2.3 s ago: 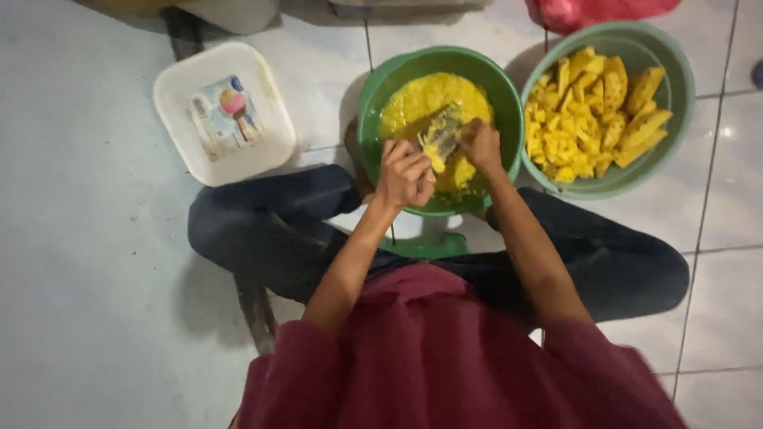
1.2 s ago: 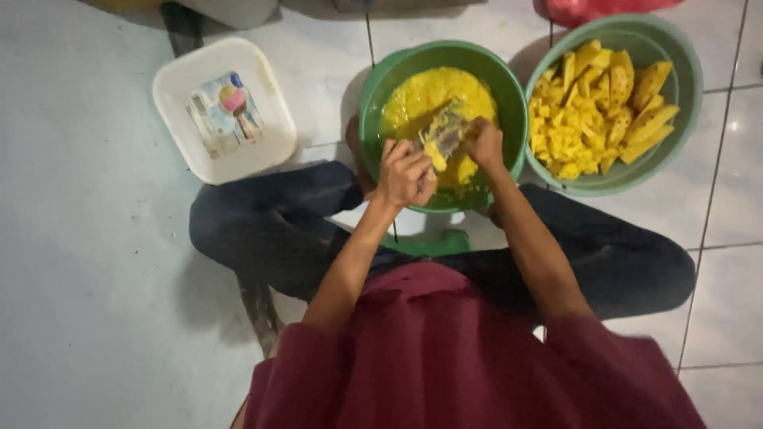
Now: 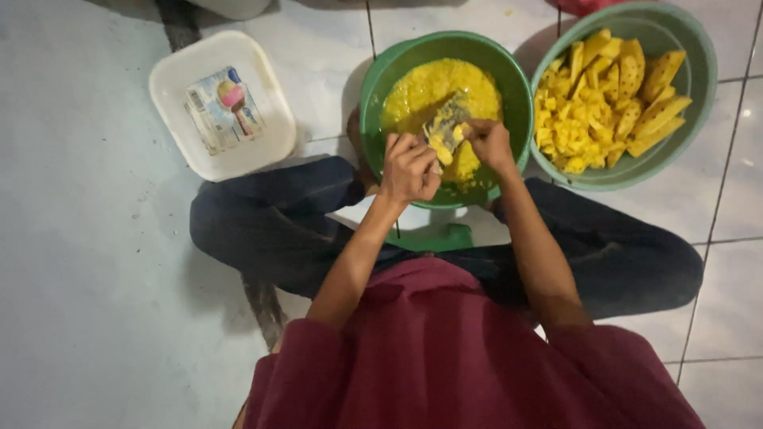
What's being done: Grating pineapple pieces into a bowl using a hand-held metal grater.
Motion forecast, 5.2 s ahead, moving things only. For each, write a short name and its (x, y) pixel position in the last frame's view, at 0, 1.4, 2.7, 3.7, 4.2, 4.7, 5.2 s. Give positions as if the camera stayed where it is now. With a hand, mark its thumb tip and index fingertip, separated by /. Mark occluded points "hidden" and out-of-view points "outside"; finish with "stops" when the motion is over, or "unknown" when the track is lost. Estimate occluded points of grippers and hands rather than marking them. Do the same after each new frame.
metal hand grater: (445, 129) (445, 129) (441, 131) (433, 139) stops
small pineapple chunk: (460, 131) (461, 129) (468, 129) (458, 165) (465, 147) (444, 142) (466, 122)
left hand: (437, 164)/(425, 171) (440, 165)/(429, 169) (426, 173)/(417, 173) (417, 186)/(411, 157) (424, 189)/(412, 178) (421, 181)/(410, 180) (424, 179)/(412, 177)
right hand: (465, 129)/(465, 117) (465, 129)/(463, 128) (468, 135)/(466, 126) (457, 178)/(455, 165) (463, 150)/(462, 148) (442, 145)/(443, 148) (464, 123)/(460, 118)

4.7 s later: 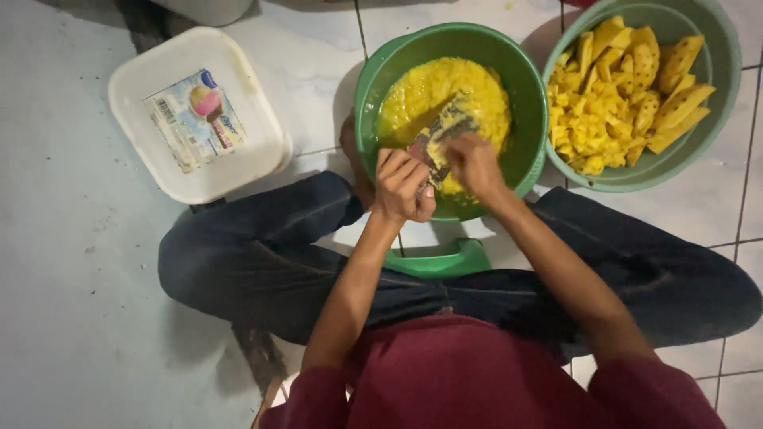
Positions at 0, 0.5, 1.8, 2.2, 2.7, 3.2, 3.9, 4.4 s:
small pineapple chunk: (448, 148) (471, 125) (467, 130) (476, 120) (458, 145) (466, 136) (464, 144) (460, 146)
right hand: (447, 152)/(447, 155) (469, 126)/(464, 122) (471, 135)/(466, 130) (472, 128)/(471, 118) (456, 137)/(455, 147) (467, 140)/(470, 128) (466, 145)/(465, 136) (464, 143)/(463, 140)

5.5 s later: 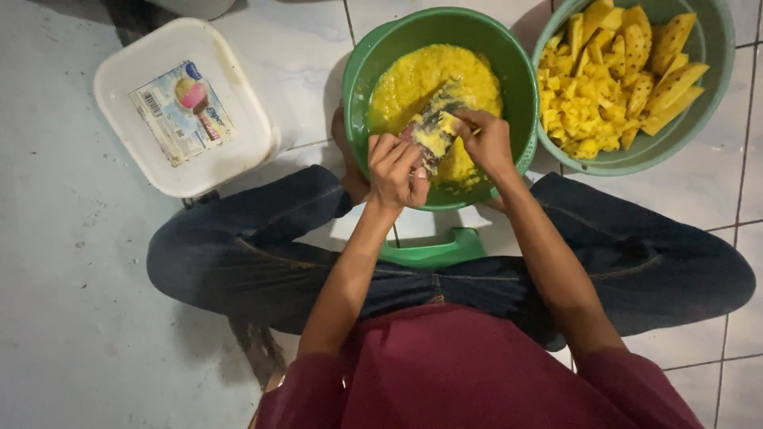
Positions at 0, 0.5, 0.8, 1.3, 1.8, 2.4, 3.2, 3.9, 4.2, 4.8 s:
small pineapple chunk: (448, 123) (448, 132) (457, 130) (440, 150) (441, 151) (447, 160) (439, 133) (440, 140) (442, 140) (452, 128)
left hand: (426, 170)/(411, 174) (430, 169)/(415, 173) (430, 170)/(415, 173) (427, 171)/(413, 173) (430, 175)/(422, 157) stops
right hand: (458, 119)/(454, 110) (458, 131)/(452, 127) (461, 132)/(453, 135) (441, 151)/(437, 152) (448, 155)/(442, 152) (456, 165)/(450, 168) (450, 132)/(444, 125) (442, 142)/(435, 138) (450, 138)/(443, 133) (458, 132)/(460, 116)

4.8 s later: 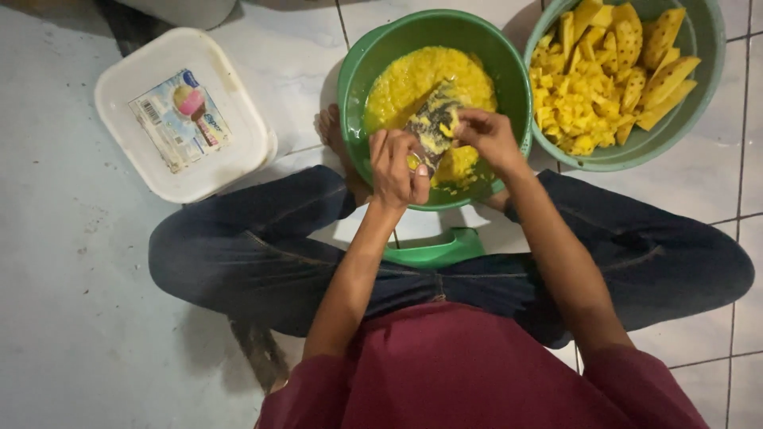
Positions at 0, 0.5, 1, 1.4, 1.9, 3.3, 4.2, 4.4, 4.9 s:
small pineapple chunk: (448, 127) (444, 133) (438, 135) (433, 139) (443, 141) (433, 143) hidden hidden hidden
right hand: (454, 131)/(456, 116) (450, 131)/(446, 128) (436, 134)/(434, 131) (434, 138)/(431, 135) (447, 143)/(441, 129) (436, 143)/(435, 144) (440, 141)/(441, 131) (439, 133)/(441, 131) (441, 134)/(442, 140)

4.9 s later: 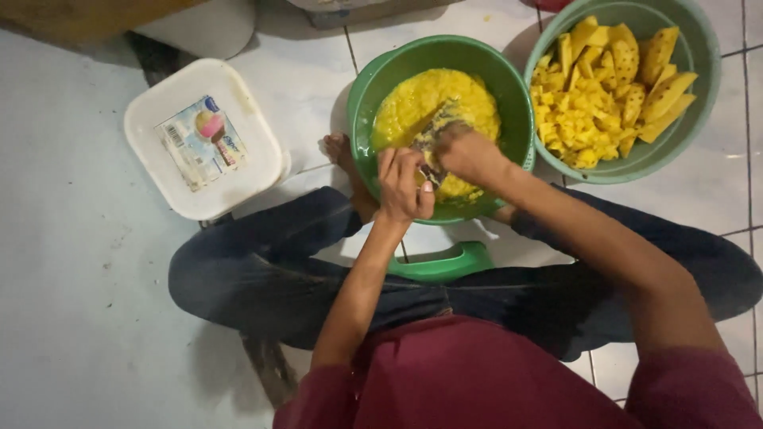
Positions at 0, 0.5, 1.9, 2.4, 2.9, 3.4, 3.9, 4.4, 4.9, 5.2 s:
long pineapple wedge: (668, 95) (668, 95) (670, 86) (651, 82) (502, 94) (427, 128) (464, 152) (438, 127) (423, 141) (434, 139)
left hand: (431, 187)/(424, 166) (428, 186)/(421, 165) (415, 175)/(417, 162) (420, 161)/(418, 155) (424, 160)/(420, 139) (407, 149)/(415, 137) (412, 167)/(417, 167) (440, 196)/(423, 181) (409, 174)/(409, 182) (415, 171)/(415, 181)
right hand: (444, 150)/(445, 155) (475, 147)/(472, 149) (646, 103)/(697, 75) (626, 94)/(646, 76) (502, 104)/(519, 108) (446, 141)/(450, 132) (481, 168)/(482, 145) (448, 121)/(453, 121) (427, 148)/(438, 138) (441, 141)/(450, 136)

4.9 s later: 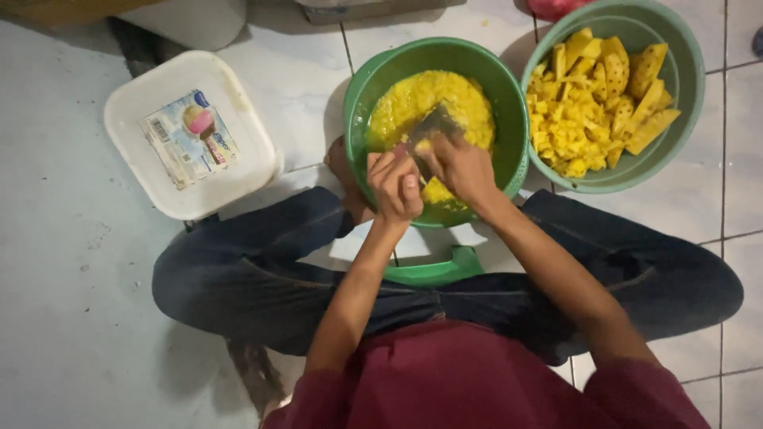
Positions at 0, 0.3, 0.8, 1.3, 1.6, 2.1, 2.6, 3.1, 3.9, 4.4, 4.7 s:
long pineapple wedge: (429, 149) (438, 146) (442, 142) (448, 127) (449, 131) (447, 128) (435, 132) (430, 165) (422, 145) (419, 150) (422, 153)
left hand: (412, 181)/(410, 188) (419, 178)/(416, 187) (421, 179)/(415, 187) (424, 175)/(413, 179) (425, 183)/(410, 183) (418, 189)/(403, 186) (418, 190)/(404, 187) (427, 195)/(414, 184) (425, 199)/(408, 185) (419, 199)/(405, 186) (426, 200)/(409, 185)
right hand: (425, 153)/(435, 142) (438, 146)/(447, 140) (447, 147)/(453, 145) (446, 130)/(449, 123) (447, 130)/(450, 121) (446, 130)/(451, 120) (432, 131)/(442, 130) (428, 172)/(428, 170) (429, 143)/(432, 141) (427, 156)/(431, 150) (427, 161)/(432, 154)

